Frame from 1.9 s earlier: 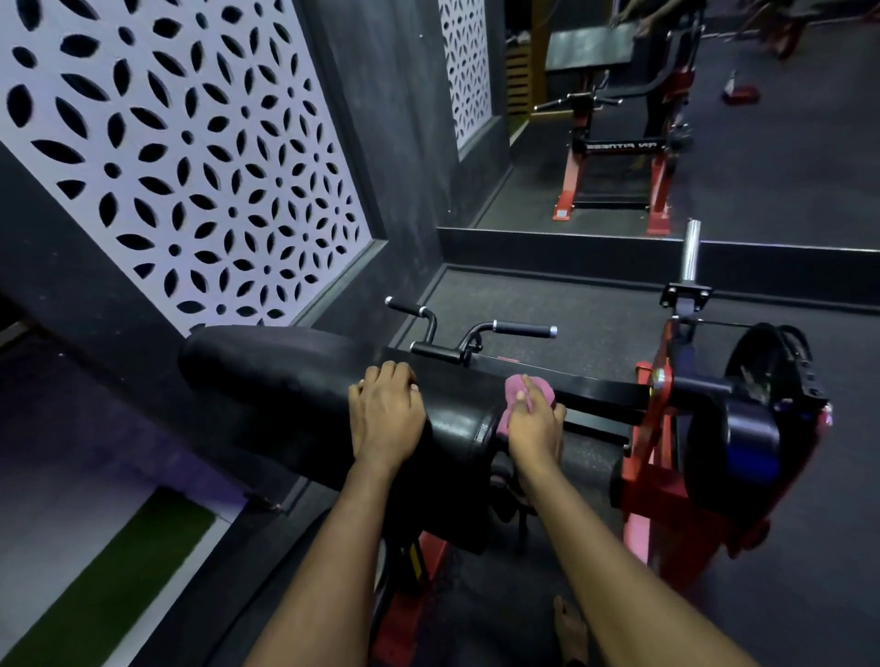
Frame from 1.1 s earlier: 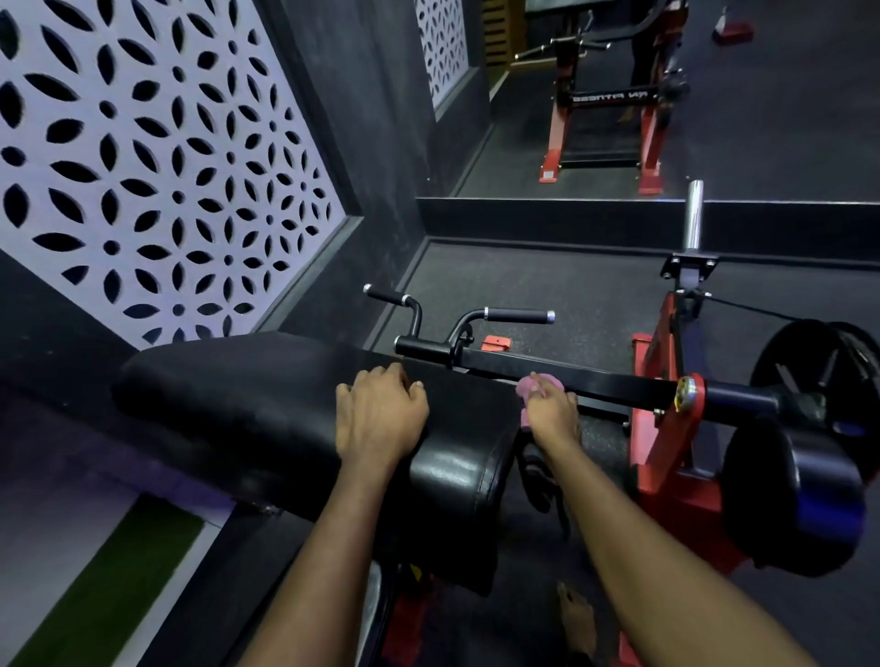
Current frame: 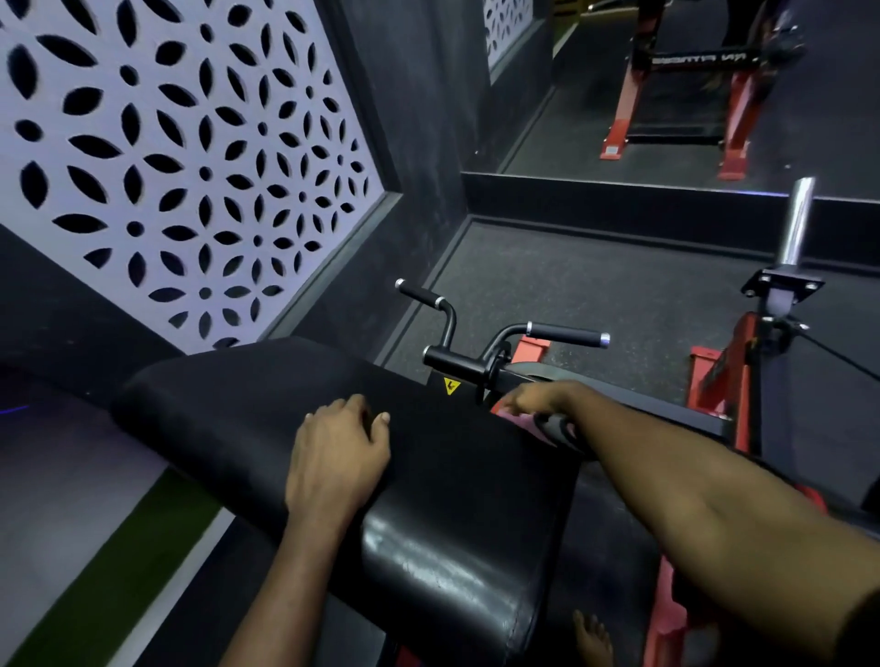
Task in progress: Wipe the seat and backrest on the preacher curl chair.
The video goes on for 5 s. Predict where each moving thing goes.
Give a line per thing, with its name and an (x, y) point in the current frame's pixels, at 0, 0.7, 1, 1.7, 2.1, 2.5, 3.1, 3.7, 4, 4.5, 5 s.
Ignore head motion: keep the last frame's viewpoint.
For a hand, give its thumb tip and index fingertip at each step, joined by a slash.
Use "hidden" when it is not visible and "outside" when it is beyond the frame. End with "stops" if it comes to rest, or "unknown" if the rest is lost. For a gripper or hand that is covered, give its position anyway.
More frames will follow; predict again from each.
pink microfiber cloth: (529, 424) (440, 390) (394, 372) (365, 356) (291, 337) (280, 343) (289, 338) (231, 350) (268, 342) (220, 367) (182, 442)
left hand: (381, 410)/(366, 426) (279, 381)/(276, 393) (277, 378)/(276, 393) (211, 364)/(212, 375) (201, 369)/(211, 363) (188, 377)/(200, 365) (162, 385)/(137, 378) (146, 386)/(111, 395) (142, 388)/(114, 394) (135, 402)/(124, 397) (111, 482)/(133, 439)
right hand: (516, 415)/(501, 422) (423, 372)/(417, 381) (386, 356)/(381, 367) (352, 344)/(347, 350) (273, 318)/(262, 329) (264, 330)/(259, 334) (278, 319)/(275, 327) (186, 359)/(182, 375) (228, 341)/(231, 349) (185, 340)/(179, 348) (158, 493)/(173, 452)

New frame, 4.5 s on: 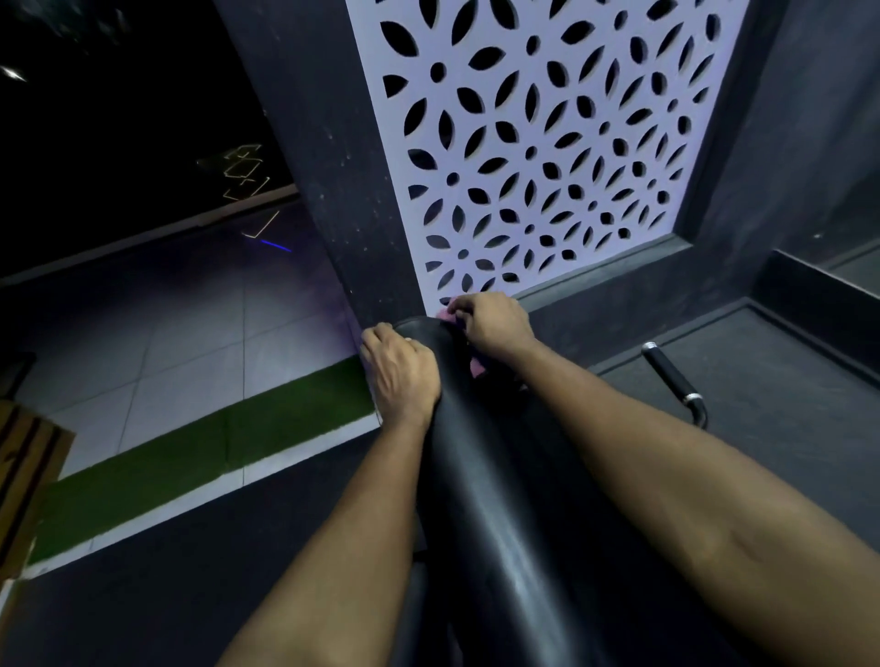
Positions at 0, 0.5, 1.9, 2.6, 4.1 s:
pink microfiber cloth: (472, 352) (445, 440) outside hidden hidden
left hand: (403, 347)/(395, 335) (360, 410)/(390, 383) outside unknown
right hand: (461, 313)/(450, 315) (405, 475)/(427, 436) outside unknown

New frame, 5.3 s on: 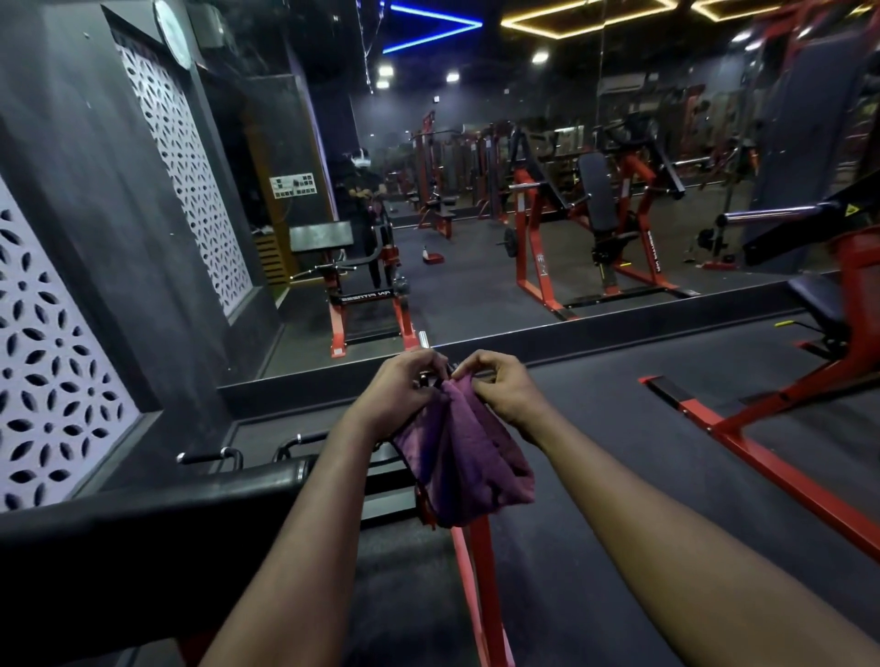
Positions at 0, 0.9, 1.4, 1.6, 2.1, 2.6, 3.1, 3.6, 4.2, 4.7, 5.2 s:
pink microfiber cloth: (462, 451) (427, 414) (435, 424) (436, 438) (435, 459) (424, 404) (418, 400) (379, 419) (403, 402) (425, 446) (442, 428)
left hand: (435, 397)/(442, 383) (354, 370)/(356, 353) (374, 366)/(374, 357) (409, 375)/(411, 365) (390, 397)/(394, 388) (295, 368)/(295, 363) (287, 344)/(291, 353) (245, 356)/(248, 361) (242, 354)/(243, 363) (396, 365)/(392, 374) (412, 400)/(415, 371)
right hand: (472, 389)/(454, 381) (482, 384)/(494, 380) (492, 378)/(491, 365) (476, 396)/(477, 373) (448, 408)/(448, 388) (574, 351)/(561, 360) (567, 367)/(560, 364) (515, 424)/(514, 422) (543, 339)/(540, 346) (425, 373)/(430, 367) (455, 374)/(437, 357)

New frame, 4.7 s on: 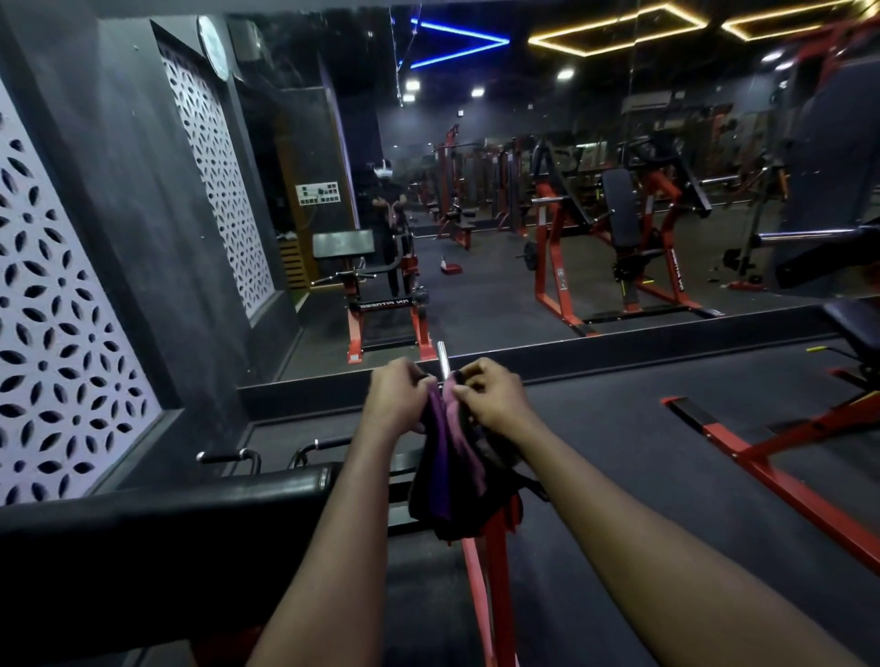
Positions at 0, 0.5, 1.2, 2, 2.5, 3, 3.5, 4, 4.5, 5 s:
pink microfiber cloth: (454, 461) (473, 444) (463, 427) (466, 443) (472, 436) (554, 422) (632, 338) (619, 284) (614, 265) (603, 250)
left hand: (427, 377)/(423, 386) (443, 414)/(446, 384) (423, 377)/(420, 385) (439, 423)/(437, 400) (442, 422)/(437, 415) (552, 375)/(535, 366) (625, 308)/(610, 303) (596, 292)/(594, 292) (594, 259)/(597, 255) (600, 245)/(595, 236)
right hand: (455, 386)/(460, 380) (487, 389)/(469, 371) (492, 401)/(496, 406) (502, 423)/(515, 387) (507, 425)/(509, 430) (551, 420)/(552, 419) (628, 350)/(623, 345) (620, 281)/(613, 286) (627, 268)/(614, 266) (613, 250)/(605, 254)

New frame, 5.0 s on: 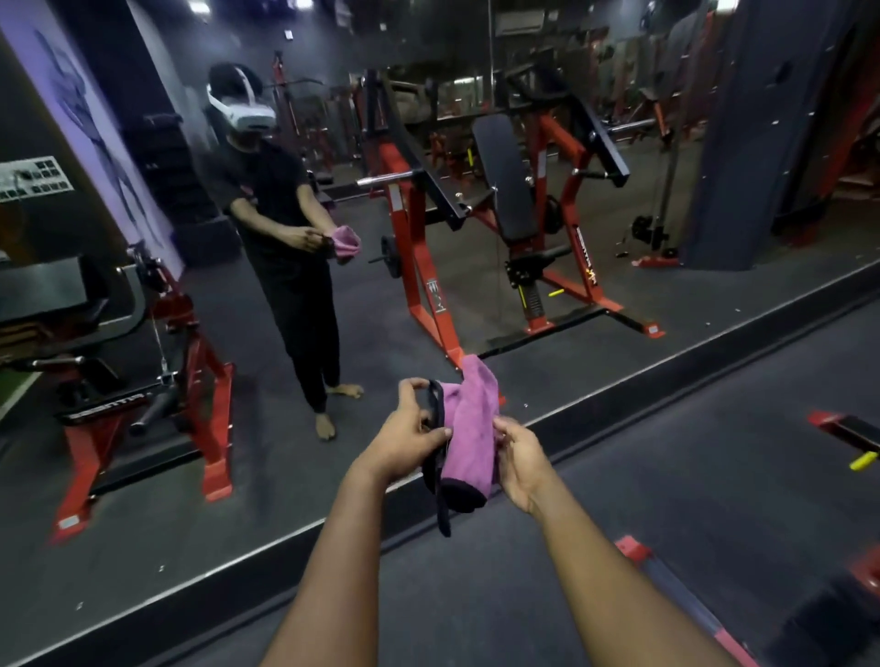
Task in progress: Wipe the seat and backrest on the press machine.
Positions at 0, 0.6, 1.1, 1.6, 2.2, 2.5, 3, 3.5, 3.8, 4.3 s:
pink microfiber cloth: (465, 433) (509, 323) (618, 281) (724, 267) (863, 272) outside outside outside outside outside
left hand: (449, 432)/(431, 391) (492, 310)/(480, 286) (616, 260)/(616, 257) (716, 248)/(720, 234) outside outside outside outside outside outside
right hand: (495, 420)/(474, 423) (536, 305)/(518, 314) (642, 262)/(613, 264) (749, 263)/(753, 273) outside outside outside outside outside outside

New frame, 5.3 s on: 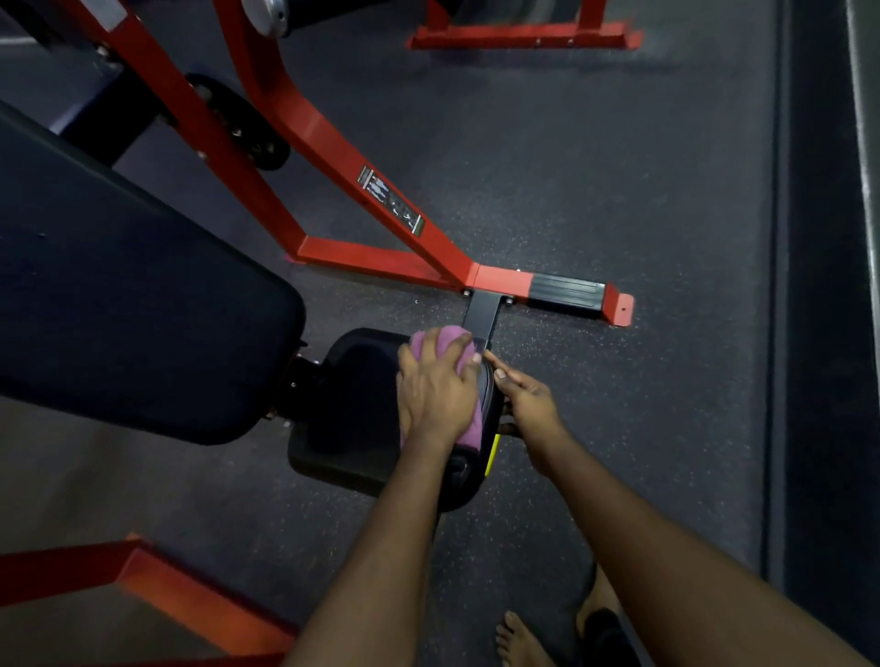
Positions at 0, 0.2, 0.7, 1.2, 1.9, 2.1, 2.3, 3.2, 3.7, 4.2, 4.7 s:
pink microfiber cloth: (445, 389) (448, 429) (450, 420) (432, 407) (415, 391) (414, 389) (407, 369) (395, 362) (388, 360) (371, 363) (370, 378)
left hand: (473, 357)/(465, 335) (478, 398)/(466, 363) (477, 383)/(469, 354) (446, 373)/(444, 346) (436, 362)/(430, 339) (430, 361)/(427, 341) (422, 342)/(424, 332) (404, 336)/(404, 331) (394, 334)/(396, 328) (378, 341)/(381, 327) (375, 357)/(374, 340)
right hand: (494, 374)/(481, 354) (496, 374)/(482, 354) (496, 373)/(485, 354) (492, 355)/(477, 359) (489, 353)/(478, 364) (482, 349)/(472, 362) (483, 351)/(474, 371) (469, 336)/(480, 357) (459, 337)/(466, 359) stops

